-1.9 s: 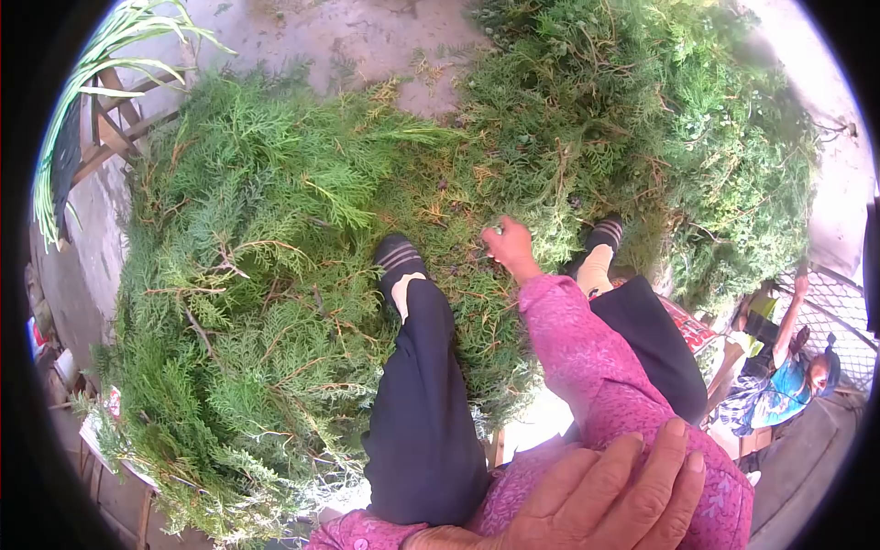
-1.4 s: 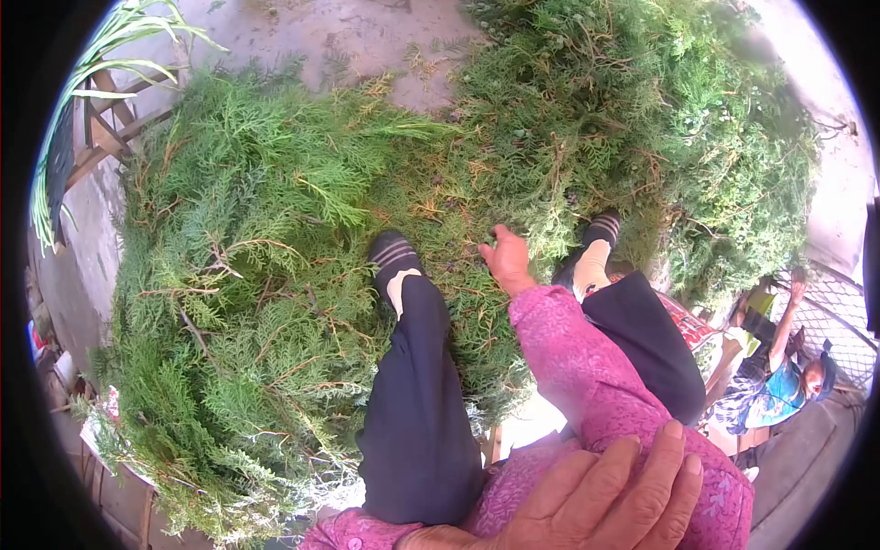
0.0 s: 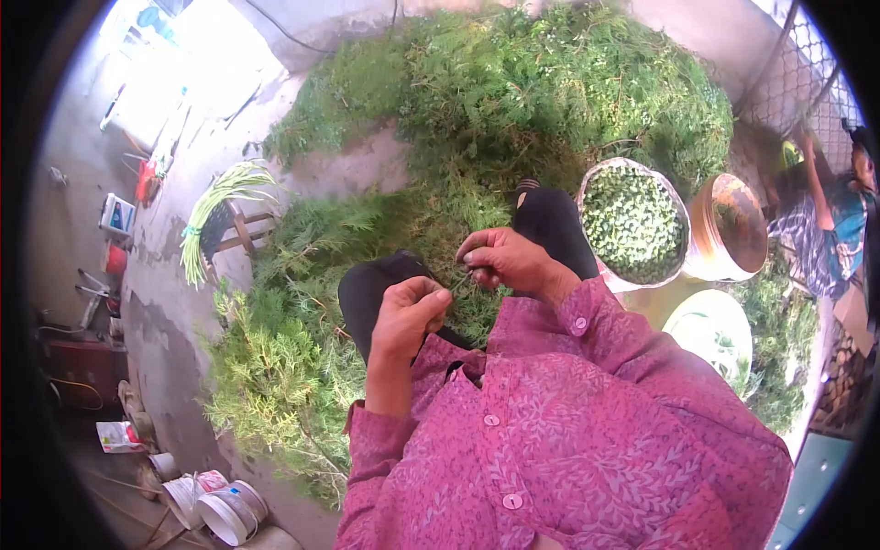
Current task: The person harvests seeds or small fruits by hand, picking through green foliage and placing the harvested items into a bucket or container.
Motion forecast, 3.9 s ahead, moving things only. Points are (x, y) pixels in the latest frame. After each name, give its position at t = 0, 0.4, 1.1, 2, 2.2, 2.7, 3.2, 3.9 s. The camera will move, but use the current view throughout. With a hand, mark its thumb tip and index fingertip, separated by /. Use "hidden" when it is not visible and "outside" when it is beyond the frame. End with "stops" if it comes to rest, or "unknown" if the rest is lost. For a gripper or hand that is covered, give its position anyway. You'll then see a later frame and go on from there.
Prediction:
cypress sprig with green cones: hidden hidden hidden hidden hidden hidden (455, 164) (423, 154)
left hand: (446, 291)/(442, 299) (441, 290)/(431, 265) (463, 291)/(464, 278) (445, 313)/(437, 307) (431, 286)/(421, 282) (399, 187)/(392, 186) (392, 165)/(383, 161) (405, 134)/(396, 135)
right hand: (469, 255)/(461, 257) (475, 220)/(446, 257) (472, 236)/(443, 283) (629, 224)/(630, 211) (639, 214)/(637, 209) (476, 157)/(479, 158) (448, 176)/(457, 175) (445, 104)/(432, 122)

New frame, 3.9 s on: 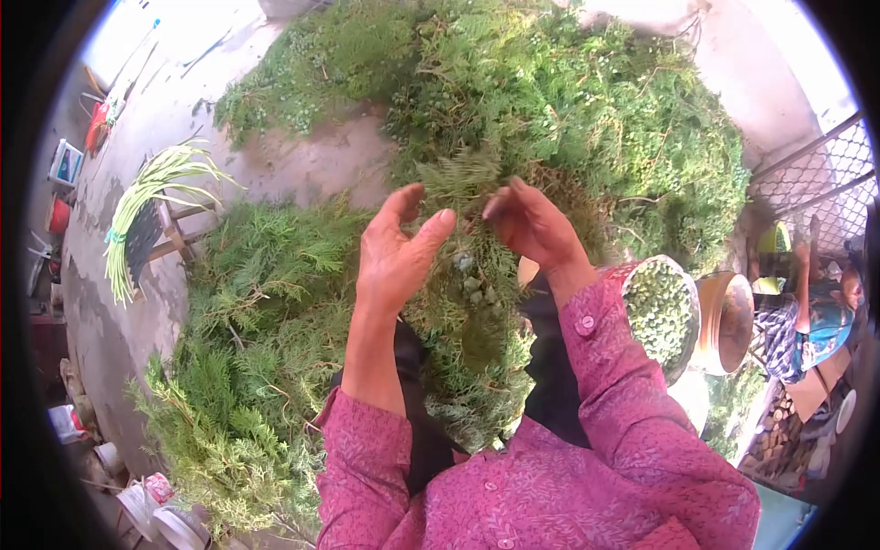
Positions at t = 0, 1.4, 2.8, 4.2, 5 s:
cypress sprig with green cones: (467, 254) (389, 173) (433, 162) (456, 229) (413, 194)
left hand: (445, 214)/(419, 194) (309, 203)/(335, 180) (309, 188)/(341, 178) (463, 197)/(452, 199) (321, 181)/(336, 191)
right hand: (520, 173)/(493, 201) (432, 215)/(427, 211) (431, 207)/(427, 208) (477, 184)/(462, 174) (473, 193)/(468, 193)

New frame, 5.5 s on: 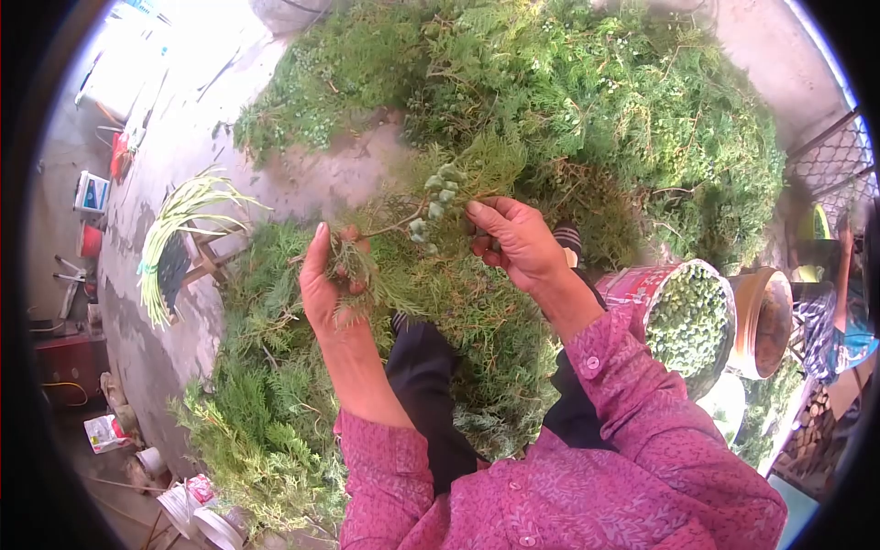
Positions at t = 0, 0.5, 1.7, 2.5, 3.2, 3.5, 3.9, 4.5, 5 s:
cypress sprig with green cones: (429, 220) (447, 212) (445, 242) (408, 358) outside outside (381, 510) outside outside
left hand: (320, 223)/(333, 229) (349, 218)/(354, 213) (357, 218)/(349, 214) (309, 370)/(321, 351) (317, 543)/(324, 514) outside/(319, 532) (298, 529)/(305, 504) (314, 547)/(321, 518) outside
right hand: (472, 207)/(471, 213) (481, 213)/(479, 216) (443, 260)/(443, 273) (713, 339)/(716, 327) outside/(510, 547) outside outside outside outside

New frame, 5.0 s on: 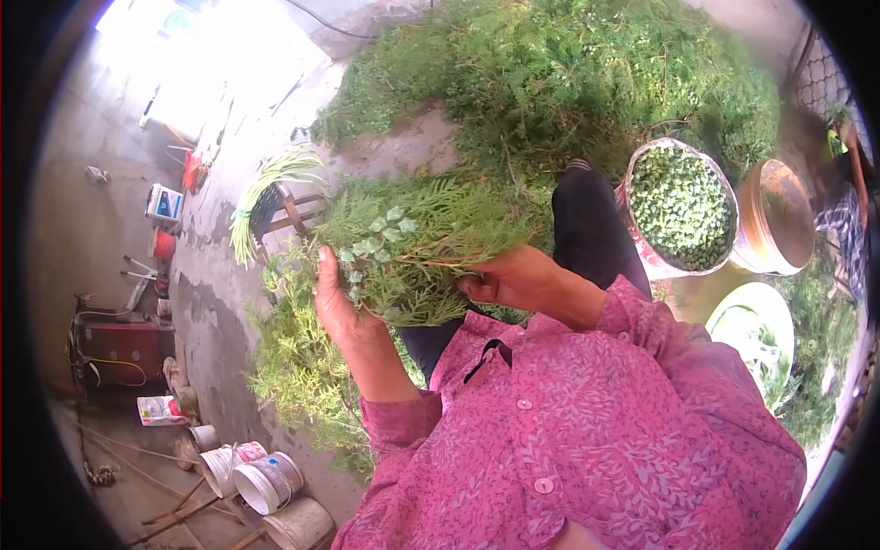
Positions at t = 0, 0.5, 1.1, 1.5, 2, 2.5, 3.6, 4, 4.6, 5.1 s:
cypress sprig with green cones: (417, 250) (425, 254) (403, 269) (363, 253) (408, 255) (407, 254) (428, 252) (419, 260) (416, 262) (412, 256)
left hand: (322, 249)/(335, 243) (338, 246)/(345, 239) (311, 250)/(290, 273) (298, 256)/(285, 268) (348, 237)/(316, 251) (373, 243)/(362, 237) (407, 244)/(405, 252) (322, 254)/(329, 240) (316, 250)/(322, 243) (318, 251)/(322, 247)
right hand: (463, 259)/(456, 261) (472, 286)/(445, 270) (467, 304)/(468, 312) (569, 266)/(562, 280) (663, 192)/(667, 172) (466, 276)/(466, 213) (521, 190)/(520, 187) (685, 180)/(692, 165) (522, 264)/(497, 266) (520, 271)/(500, 252)

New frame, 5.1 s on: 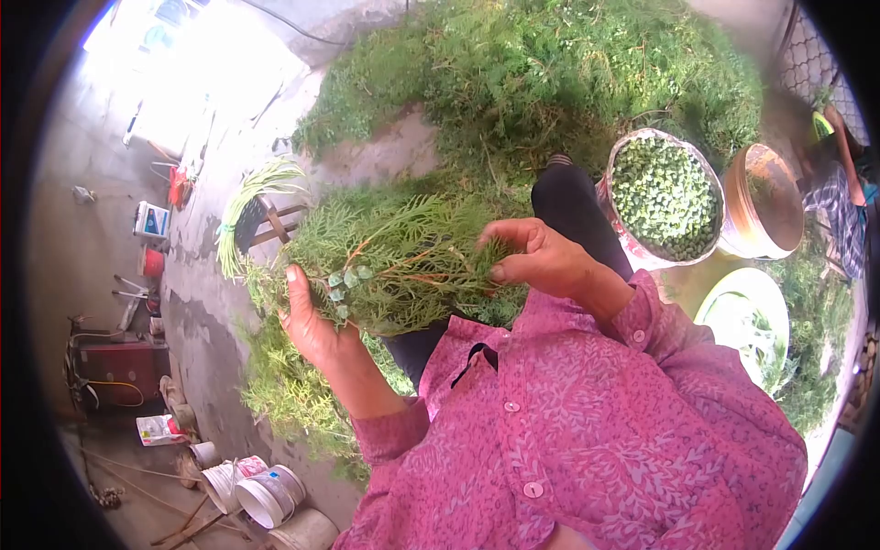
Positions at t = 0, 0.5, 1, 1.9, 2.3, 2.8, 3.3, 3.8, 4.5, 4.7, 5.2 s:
cypress sprig with green cones: (385, 264) (356, 256) (376, 256) (381, 262) (379, 262) (411, 247) (383, 261) (384, 250) (433, 247) (439, 244) (444, 250)
left hand: (292, 265)/(298, 260) (285, 268)/(287, 275) (332, 250)/(329, 250) (368, 252)/(364, 246) (324, 251)/(319, 252) (381, 235)/(369, 227) (347, 248)/(347, 245) (380, 240)/(377, 235) (365, 241)/(376, 235) (377, 235)/(392, 228) (386, 240)/(398, 234)
right hand: (495, 273)/(473, 255) (652, 152)/(650, 137) (490, 234)/(485, 206) (435, 285)/(414, 261) (511, 233)/(503, 222) (508, 230)/(511, 224) (474, 252)/(466, 247) (429, 281)/(426, 261) (641, 183)/(643, 173) (547, 236)/(542, 226) (453, 288)/(430, 268)

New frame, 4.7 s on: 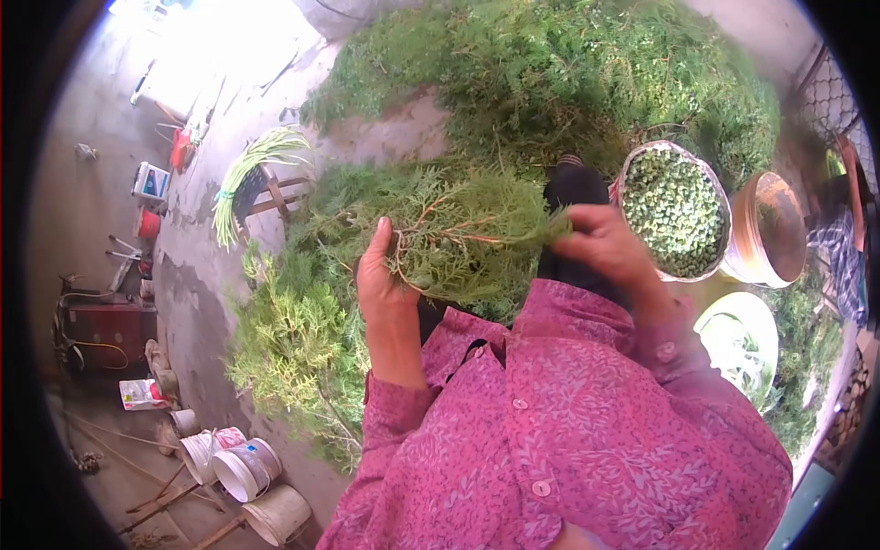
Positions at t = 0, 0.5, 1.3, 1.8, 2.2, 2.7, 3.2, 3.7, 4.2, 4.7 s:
cypress sprig with green cones: (447, 234) (452, 241) (411, 240) (406, 241) (374, 228) (399, 235) (411, 232) (416, 237) (415, 239) (428, 236)
left hand: (383, 218)/(399, 212) (393, 225)/(406, 219) (342, 225)/(339, 225) (366, 223)/(358, 217) (323, 225)/(317, 223) (351, 219)/(341, 212) (362, 219)/(359, 213) (373, 221)/(361, 209) (371, 220)/(361, 212) (392, 212)/(388, 209)
right hand: (560, 239)/(556, 228) (459, 282)/(437, 259) (503, 294)/(493, 292) (453, 274)/(457, 258) (502, 261)/(494, 252) (452, 260)/(452, 266) (448, 285)/(450, 294) (454, 291)/(430, 276) (460, 277)/(454, 258) (459, 294)/(457, 274)

